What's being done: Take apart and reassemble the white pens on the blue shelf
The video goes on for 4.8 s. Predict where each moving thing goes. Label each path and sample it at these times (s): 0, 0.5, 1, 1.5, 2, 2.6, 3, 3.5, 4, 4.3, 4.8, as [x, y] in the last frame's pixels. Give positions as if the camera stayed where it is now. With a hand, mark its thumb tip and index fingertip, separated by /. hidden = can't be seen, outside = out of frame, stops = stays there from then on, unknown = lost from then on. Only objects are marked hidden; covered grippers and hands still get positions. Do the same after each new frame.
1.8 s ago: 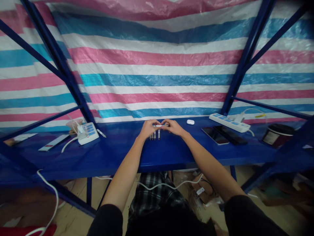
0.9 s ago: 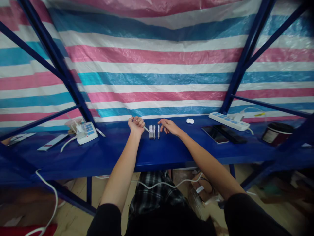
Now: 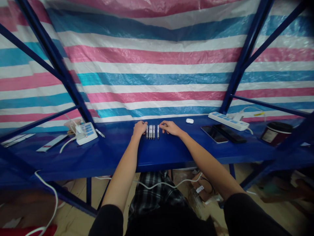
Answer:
white pen: [147, 132] [152, 132] [154, 132] stops
white pen: [150, 132] [153, 132] [156, 132] stops
white pen: [152, 132] [155, 132] [158, 132] stops
white pen: [154, 132] [157, 132] [160, 132] stops
white pen: [158, 132] [159, 132] [162, 132] [163, 132] [163, 132] [163, 132] [163, 132] [163, 132] [163, 132] [166, 132] [169, 125]
left hand: [147, 122]/[146, 124] [153, 126]/[152, 125] [155, 126]/[154, 125] [150, 121]/[151, 125] [149, 120]/[151, 127] [146, 119]/[143, 124] [149, 119]/[142, 124] [148, 125]/[144, 124] [148, 119]/[146, 117] stops
right hand: [159, 126]/[159, 128] [161, 130]/[161, 130] [162, 130]/[162, 129] [164, 127]/[165, 129] [164, 122]/[168, 131] [174, 117]/[170, 122] [166, 123]/[166, 126] [165, 125]/[165, 128] [162, 128]/[166, 132] [166, 129]/[170, 132] [166, 124]/[168, 125]

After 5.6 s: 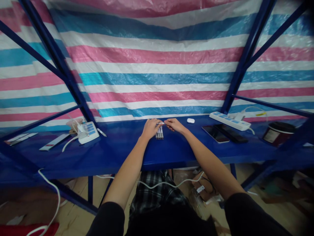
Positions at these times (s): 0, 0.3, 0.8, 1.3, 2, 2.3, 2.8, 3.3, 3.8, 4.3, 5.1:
left hand: [163, 125]/[164, 124] [163, 125]/[165, 124] [162, 124]/[163, 122] [161, 125]/[163, 123] [161, 125]/[164, 123] [160, 125]/[163, 123] [157, 125]/[158, 124] [156, 124]/[158, 124] [158, 124]/[159, 124] [152, 123]/[155, 121] [156, 126]/[157, 123]
right hand: [164, 121]/[166, 127] [163, 122]/[165, 127] [163, 122]/[163, 123] [162, 124]/[164, 121] [163, 125]/[163, 123] [163, 125]/[163, 124] [166, 124]/[166, 122] [165, 120]/[166, 122] [164, 122]/[164, 123] [167, 120]/[168, 120] [165, 121]/[166, 121]

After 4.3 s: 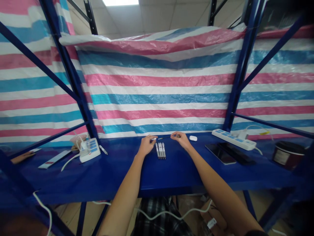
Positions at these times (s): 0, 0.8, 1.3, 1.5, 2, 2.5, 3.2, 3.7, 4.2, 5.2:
left hand: [155, 140]/[158, 137] [159, 143]/[160, 139] [161, 144]/[164, 141] [161, 144]/[163, 141] [159, 142]/[161, 139] [160, 143]/[162, 140] [164, 143]/[165, 143] stops
right hand: [170, 137]/[171, 136] [169, 138]/[169, 138] [166, 141]/[167, 141] [166, 140]/[167, 141] [171, 140]/[170, 137] [170, 142]/[168, 139] [166, 143]/[165, 141] [164, 143]/[165, 142] [165, 142]/[165, 143] [165, 142]/[166, 145]

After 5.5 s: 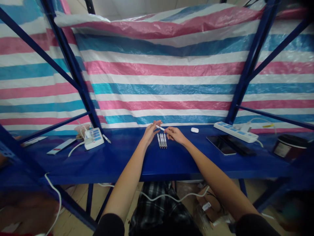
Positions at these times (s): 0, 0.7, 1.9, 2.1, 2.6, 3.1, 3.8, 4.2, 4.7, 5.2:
white pen: [165, 141] [165, 141] [171, 138] [172, 137] [167, 131] stops
white pen: [162, 129] [149, 134] [157, 144] stops
left hand: [157, 120]/[160, 122] [142, 120]/[147, 125] [143, 127]/[144, 121] [140, 126]/[140, 120] [166, 131]/[167, 130] [166, 132]/[167, 132] [166, 132]/[167, 131] [166, 132]/[167, 131] [165, 133]/[167, 131] [162, 132]/[165, 130]

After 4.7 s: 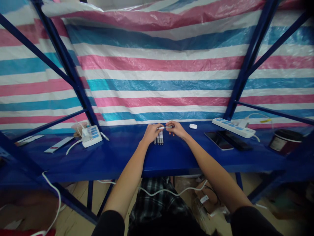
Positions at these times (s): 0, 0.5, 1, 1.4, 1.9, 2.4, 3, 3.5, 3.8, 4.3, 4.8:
right hand: [165, 128]/[166, 126] [167, 127]/[167, 126] [171, 128]/[171, 126] [173, 126]/[171, 125] [172, 128]/[169, 126] [174, 125]/[170, 124] [173, 124]/[171, 122] [173, 122]/[174, 121] [174, 120]/[174, 120] [177, 115]/[177, 118] [175, 118]/[173, 120]

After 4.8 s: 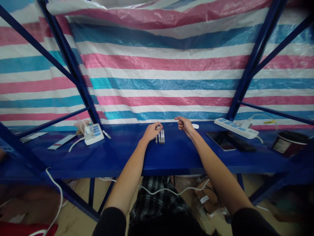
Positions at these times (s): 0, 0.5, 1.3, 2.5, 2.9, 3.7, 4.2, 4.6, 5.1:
right hand: [177, 118]/[175, 119] [169, 126]/[170, 126] [171, 124]/[172, 124] [167, 127]/[169, 129] [172, 123]/[172, 123] [171, 128]/[171, 125] [170, 129]/[170, 126] [166, 130]/[166, 128] [166, 130]/[165, 129]

